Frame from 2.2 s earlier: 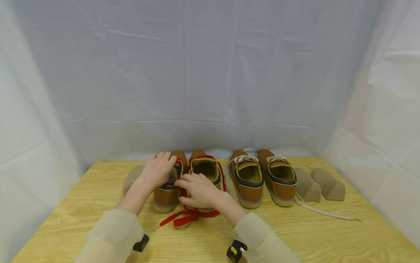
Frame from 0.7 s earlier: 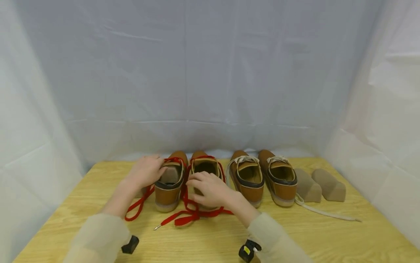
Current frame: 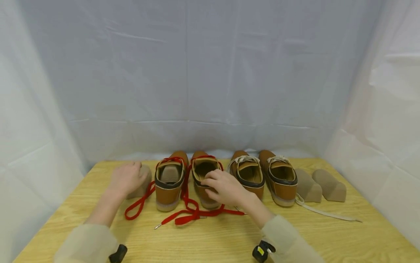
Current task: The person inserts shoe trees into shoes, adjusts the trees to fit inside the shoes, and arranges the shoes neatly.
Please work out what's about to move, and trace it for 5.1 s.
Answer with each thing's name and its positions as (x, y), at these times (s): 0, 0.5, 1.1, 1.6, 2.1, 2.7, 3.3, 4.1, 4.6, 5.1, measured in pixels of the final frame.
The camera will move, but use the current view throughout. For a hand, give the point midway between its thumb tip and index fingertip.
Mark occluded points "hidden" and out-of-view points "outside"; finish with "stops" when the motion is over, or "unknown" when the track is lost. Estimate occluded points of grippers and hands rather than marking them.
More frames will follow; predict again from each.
beige cardboard shoe tree: (142, 183) (142, 183) (142, 178) (144, 178) (140, 177) (138, 168) (142, 160) (155, 158) (165, 157) (179, 159)
left hand: (141, 168) (137, 179) (138, 182) (136, 182) (130, 174) (127, 167) (130, 163) (141, 157) (151, 154) (163, 155)
right hand: (198, 186) (204, 185) (206, 185) (206, 185) (207, 185) (207, 185) (206, 185) (207, 185) stops

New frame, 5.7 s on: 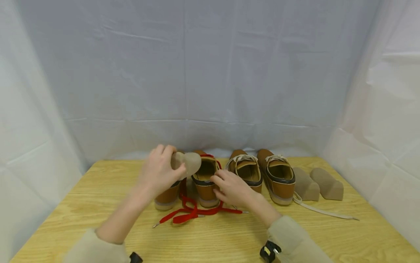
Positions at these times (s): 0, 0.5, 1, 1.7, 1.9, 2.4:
beige cardboard shoe tree: hidden (194, 167) (200, 170) (204, 168) (206, 168) (208, 166)

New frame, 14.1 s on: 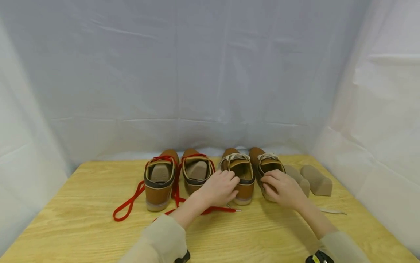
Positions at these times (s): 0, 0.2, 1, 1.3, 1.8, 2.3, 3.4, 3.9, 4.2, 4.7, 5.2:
beige cardboard shoe tree: (297, 178) (297, 178) (297, 178) (297, 178) (295, 180) (294, 179) (295, 182) (297, 183) (298, 182) (302, 180) (306, 176)

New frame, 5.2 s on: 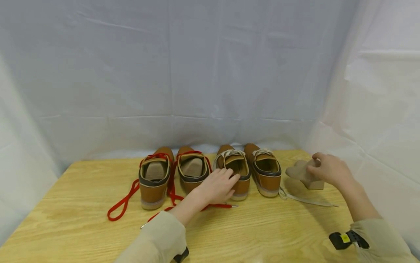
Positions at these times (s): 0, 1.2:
beige cardboard shoe tree: (301, 172) (295, 163)
right hand: (301, 161) (295, 151)

